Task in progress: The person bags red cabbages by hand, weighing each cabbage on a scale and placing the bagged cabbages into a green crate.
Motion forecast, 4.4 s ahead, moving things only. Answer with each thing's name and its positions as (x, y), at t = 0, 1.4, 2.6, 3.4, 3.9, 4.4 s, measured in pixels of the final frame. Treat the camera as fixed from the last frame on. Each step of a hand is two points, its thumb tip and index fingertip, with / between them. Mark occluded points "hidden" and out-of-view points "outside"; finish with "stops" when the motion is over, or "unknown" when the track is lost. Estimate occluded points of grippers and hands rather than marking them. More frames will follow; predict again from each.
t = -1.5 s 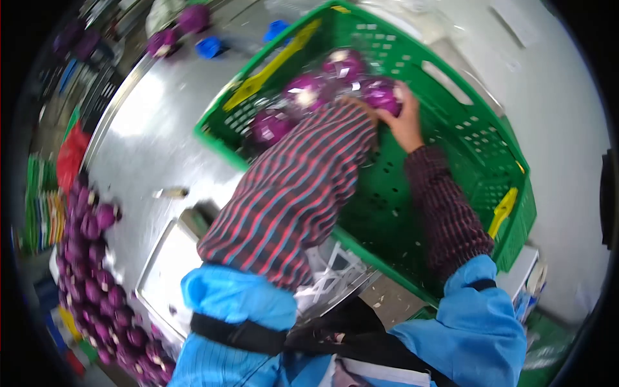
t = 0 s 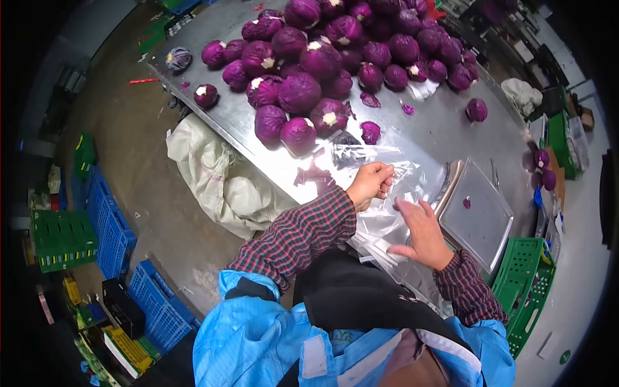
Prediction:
red cabbage: (320, 60) (320, 60) (326, 52) (380, 118) (398, 209) (398, 209)
clear plastic bag: (392, 198) (378, 211) (327, 90) (382, 146) (400, 214) (416, 220)
left hand: (392, 167)/(393, 176) (377, 194)/(382, 183) (302, 53)/(307, 53) (357, 84)/(356, 86) (372, 163)/(388, 166) (417, 231)/(425, 230)
right hand: (392, 249)/(397, 204) (399, 238)/(398, 225) (350, 50)/(346, 52) (422, 105)/(415, 104) (443, 232)/(445, 226) (464, 242)/(465, 232)

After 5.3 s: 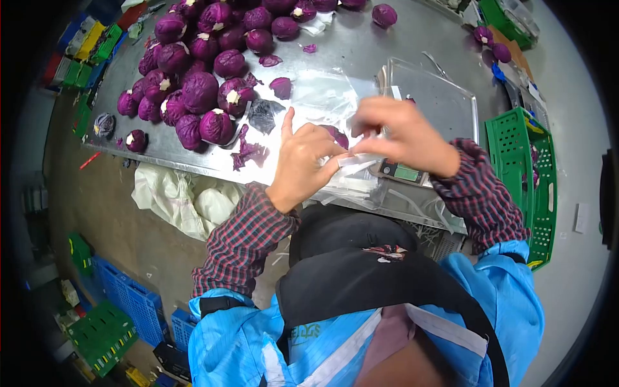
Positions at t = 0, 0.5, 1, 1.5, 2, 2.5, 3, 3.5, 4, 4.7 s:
red cabbage: (331, 141) (331, 141) (331, 141) (311, 128) (318, 134) (318, 119) (529, 172) (523, 205) hidden hidden
clear plastic bag: (340, 155) (340, 151) (326, 144) (311, 129) (323, 128) (320, 119) (533, 174) (523, 202) hidden hidden
clear plastic bag: hidden hidden hidden hidden hidden hidden hidden hidden (340, 139) (307, 145)
left hand: (344, 161)/(340, 159) (338, 157)/(333, 153) (320, 187)/(280, 165) (257, 139)/(267, 145) (322, 158)/(317, 112) (303, 101)/(307, 109) (476, 152)/(469, 135) (331, 152)/(331, 147) (331, 156)/(327, 154) (307, 153)/(306, 154)
right hand: (358, 142)/(368, 129) (341, 171)/(346, 155) (428, 174)/(423, 167) (357, 94)/(354, 100) (342, 112)/(347, 89) (347, 120)/(347, 93) (541, 175)/(538, 166) (536, 207)/(530, 212) (508, 109)/(507, 102) (189, 82)/(196, 70)

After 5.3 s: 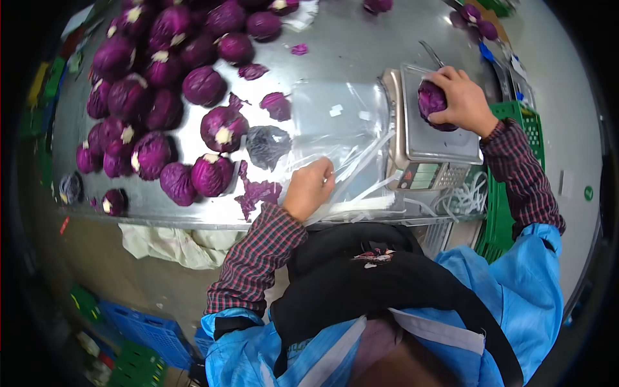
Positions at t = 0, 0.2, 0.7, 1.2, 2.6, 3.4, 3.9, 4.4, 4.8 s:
large red cabbage: (437, 104) (443, 117) (357, 197) stops
clear plastic bag: (343, 164) (367, 156) (388, 180) (430, 157) (384, 219) (386, 238) (380, 224) (373, 206) (380, 202)
left hand: (332, 177)/(329, 173) (347, 172)/(351, 167) (367, 199)/(387, 195) (426, 110)/(417, 115) (364, 223)/(380, 200) (376, 236)/(371, 241) (368, 258)/(332, 234) (356, 205)/(341, 199) (353, 195)/(348, 193)
right hand: (433, 116)/(426, 77) (440, 134)/(427, 100) (410, 193)/(406, 185) (469, 126)/(465, 123) (422, 226)/(422, 219) (386, 260)/(392, 245) (454, 235)/(454, 229) (375, 128)/(359, 121) (379, 159)/(363, 129)

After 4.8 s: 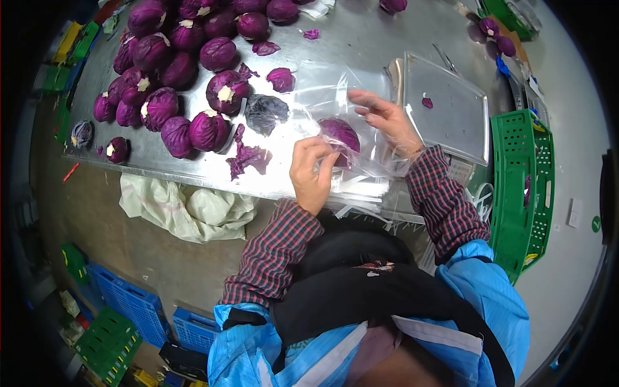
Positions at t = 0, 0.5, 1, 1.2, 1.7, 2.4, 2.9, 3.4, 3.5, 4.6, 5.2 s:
large red cabbage: (337, 142) (338, 166) (341, 162) (339, 159) (515, 176) (524, 198) hidden hidden hidden hidden hidden
clear plastic bag: (350, 135) (333, 164) (342, 164) (348, 156) (546, 187) (529, 193) hidden hidden hidden hidden hidden
red cabbage with white stem: (227, 92) (227, 92) (227, 92) (227, 92) (227, 92) (227, 92) (227, 92) (227, 92) (227, 92) (254, 82) (314, 120)
clear plastic bag: hidden hidden hidden hidden hidden hidden (359, 177) (326, 139) (323, 142) (246, 105) (308, 119)
left hand: (336, 156)/(330, 151) (270, 181)/(267, 180) (342, 185)/(337, 138) (326, 150)/(332, 135) (507, 159)/(481, 140) (379, 176)/(374, 173) (349, 172)/(348, 167) (322, 150)/(314, 136) (302, 148)/(300, 136) (211, 68)/(217, 68) (274, 95)/(272, 93)
right hand: (366, 118)/(355, 94) (385, 140)/(384, 145) (337, 149)/(339, 135) (366, 107)/(351, 129) (523, 172)/(502, 150) (533, 202)/(527, 197) (536, 150)/(534, 142) (354, 146)/(339, 136) (359, 129)/(352, 122) (266, 48)/(259, 53) (374, 120)/(372, 111)

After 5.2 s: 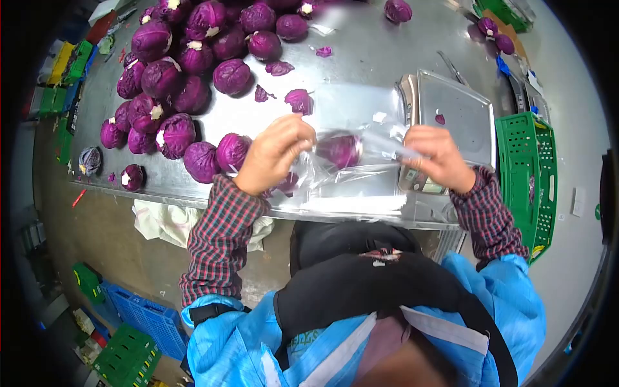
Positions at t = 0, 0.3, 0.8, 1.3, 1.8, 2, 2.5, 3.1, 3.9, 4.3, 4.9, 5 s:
red cabbage with white stem: (339, 152) (344, 160) (344, 160) (344, 160) (344, 160) (344, 160) (344, 160) (353, 159) (348, 182) (425, 146) (456, 130) (456, 130)
clear plastic bag: (343, 164) (378, 194) (385, 214) (385, 205) (379, 187) (368, 168) (381, 167) (357, 172) (351, 187) (429, 148) (459, 129) (459, 129)
left hand: (308, 142)/(307, 141) (374, 222)/(377, 187) (379, 230)/(371, 230) (371, 222)/(364, 225) (368, 234)/(364, 215) (360, 217)/(324, 184) (370, 165)/(360, 157) (298, 183)/(304, 190) (347, 158)/(348, 155) (418, 99)/(436, 123) (461, 111)/(432, 95) (456, 109)/(431, 94)
right hand: (405, 164)/(403, 154) (411, 201)/(407, 192) (384, 237)/(384, 218) (433, 231)/(438, 216) (420, 162)/(414, 140) (378, 142)/(364, 122) (368, 127)/(365, 122) (396, 131)/(399, 145) (377, 154)/(364, 161) (460, 126)/(443, 125) (508, 139)/(496, 135) (517, 157)/(507, 150)

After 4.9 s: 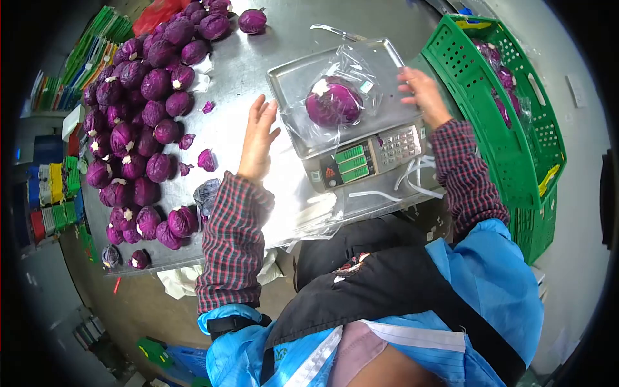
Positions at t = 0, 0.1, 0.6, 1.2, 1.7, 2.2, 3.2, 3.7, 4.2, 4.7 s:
large red cabbage: hidden hidden hidden (530, 109) (508, 116) (513, 114) hidden hidden hidden hidden
clear plastic bag: hidden hidden hidden (531, 107) (509, 115) (513, 114) hidden hidden hidden hidden
red cabbage with white stem: (334, 103) (334, 103) (334, 103) (426, 76) (531, 139) (500, 120) hidden hidden hidden hidden
clear plastic bag: (334, 99) (334, 99) (334, 99) (429, 79) (532, 144) (499, 121) hidden hidden hidden hidden
clear plastic bag: hidden hidden hidden hidden hidden hidden (282, 192) (242, 207) (234, 216) (208, 215)
red cabbage: (166, 131) (166, 131) (166, 131) (166, 131) (166, 131) (166, 131) (166, 131) (166, 131) (166, 131) (166, 163)
left hand: (271, 103)/(264, 99) (264, 106)/(261, 100) (268, 114)/(264, 104) (427, 73)/(406, 62) (499, 110)/(514, 116) (499, 104)/(516, 118) (275, 205)/(273, 203) (232, 206)/(230, 205) (216, 228)/(213, 228) (210, 233)/(208, 225)
right hand: (406, 68)/(400, 72) (434, 81)/(424, 80) (450, 102)/(444, 94) (458, 74)/(428, 48) (549, 132)/(537, 126) (513, 117)/(505, 109) (368, 110)/(360, 101) (255, 217)/(243, 211) (190, 213)/(187, 210) (164, 177)/(144, 171)

